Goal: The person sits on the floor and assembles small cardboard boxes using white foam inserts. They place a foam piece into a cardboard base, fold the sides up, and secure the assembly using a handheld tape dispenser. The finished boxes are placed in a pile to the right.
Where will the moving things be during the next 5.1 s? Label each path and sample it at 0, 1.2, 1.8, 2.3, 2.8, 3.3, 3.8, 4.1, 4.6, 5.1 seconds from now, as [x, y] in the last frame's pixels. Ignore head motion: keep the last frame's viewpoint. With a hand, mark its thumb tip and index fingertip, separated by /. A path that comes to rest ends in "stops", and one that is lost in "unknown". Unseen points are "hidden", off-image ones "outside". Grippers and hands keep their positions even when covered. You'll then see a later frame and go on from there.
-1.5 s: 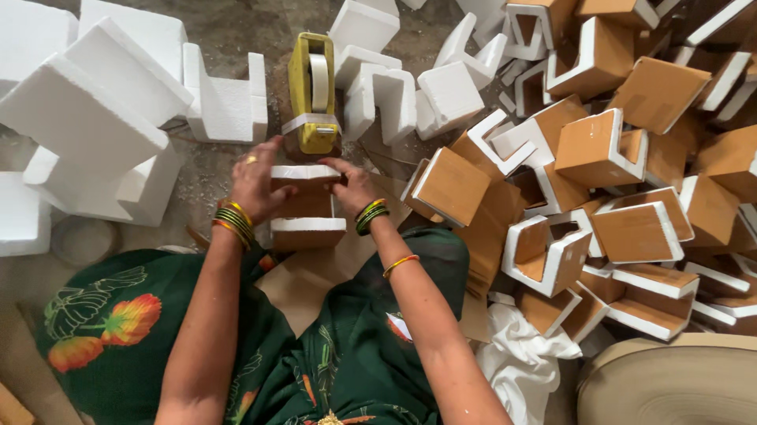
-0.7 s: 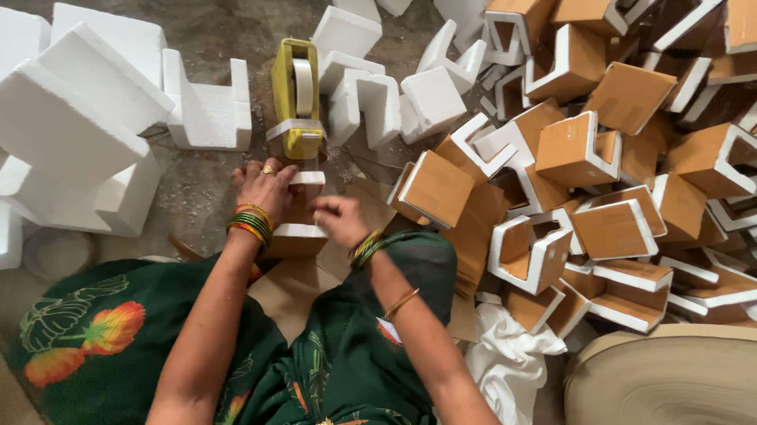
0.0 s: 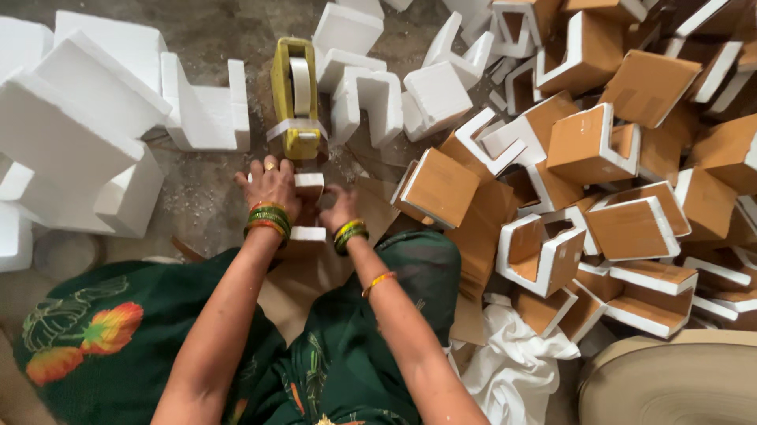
cardboard-covered U-shaped foam piece: [298, 213] [297, 213] [321, 219] [299, 200] [290, 194] [290, 194] [290, 194] [295, 194] [297, 194] [293, 183]
strip of clear tape: hidden hidden hidden hidden [309, 144] [301, 197] [301, 199] [300, 203] [303, 193] hidden
left hand: [298, 201]/[285, 172] [293, 207]/[284, 171] [297, 244]/[288, 213] [281, 224]/[266, 207] [280, 223]/[266, 209] [283, 219]/[277, 215] [282, 221]/[278, 218] [288, 220]/[282, 220] [284, 220]/[280, 219] [287, 217]/[275, 206]
right hand: [323, 207]/[329, 184] [304, 208]/[305, 191] [324, 207]/[318, 195] [312, 116]/[320, 123] [309, 174]/[314, 174] [295, 250]/[299, 247] [298, 253]/[301, 246] [298, 265]/[301, 260] [306, 248]/[308, 243] [307, 216]/[308, 205]

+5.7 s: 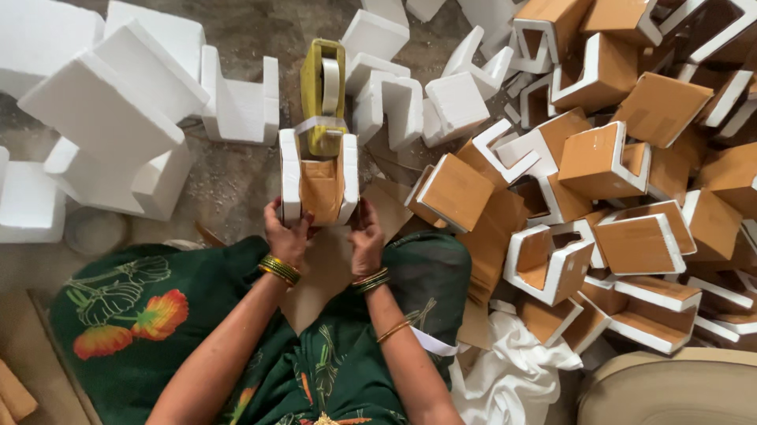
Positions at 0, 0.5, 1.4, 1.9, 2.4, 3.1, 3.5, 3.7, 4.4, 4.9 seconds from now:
cardboard-covered U-shaped foam piece: [319, 182] [317, 184] [339, 211] [333, 229] [345, 243] [368, 335] [357, 274] [385, 236] hidden hidden
white U-shaped foam insert: [388, 106] [388, 106] [388, 106] [388, 106] [388, 106] [388, 106] [388, 106] [388, 106] [388, 106] [449, 78]
brown cardboard strip: [331, 251] [331, 251] [331, 251] [331, 251] [331, 251] [331, 251] [331, 251] [331, 251] [333, 272] [306, 243]
left hand: [310, 214]/[286, 199] [315, 214]/[281, 195] [323, 239]/[294, 212] [316, 253]/[292, 226] [325, 253]/[309, 224] [343, 303]/[370, 297] [335, 279]/[330, 233] [330, 268]/[314, 229] [290, 262]/[277, 236] [280, 236]/[265, 217]
right hand: [351, 220]/[363, 198] [334, 211]/[350, 198] [348, 240]/[356, 234] [351, 170]/[341, 173] [330, 188]/[326, 194] [373, 290]/[349, 276] [383, 254]/[371, 240] [432, 206]/[419, 207] [415, 167]/[412, 154] [467, 110]/[478, 103]

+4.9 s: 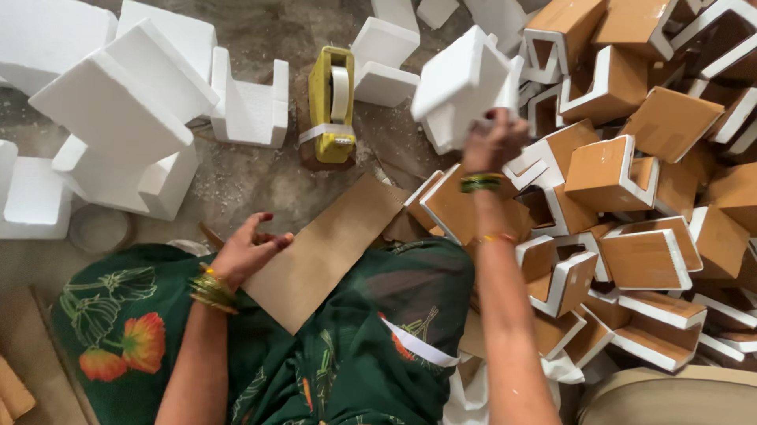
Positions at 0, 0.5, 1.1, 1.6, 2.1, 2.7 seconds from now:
white U-shaped foam insert: [466, 89] [357, 225] [348, 210] [350, 211] [349, 215] [333, 214]
brown cardboard strip: [322, 251] [317, 263] [340, 233] [356, 236] [338, 224] [352, 214]
left hand: [287, 239]/[272, 218] [304, 238]/[293, 221] [295, 204]/[294, 232] [326, 211]/[310, 193] [271, 225]/[270, 223] [310, 233]/[298, 211]
right hand: [480, 121]/[492, 115] [381, 209]/[380, 178] [371, 196]/[374, 170] [368, 201]/[378, 170] [370, 205]/[387, 177] [350, 204]/[362, 175]

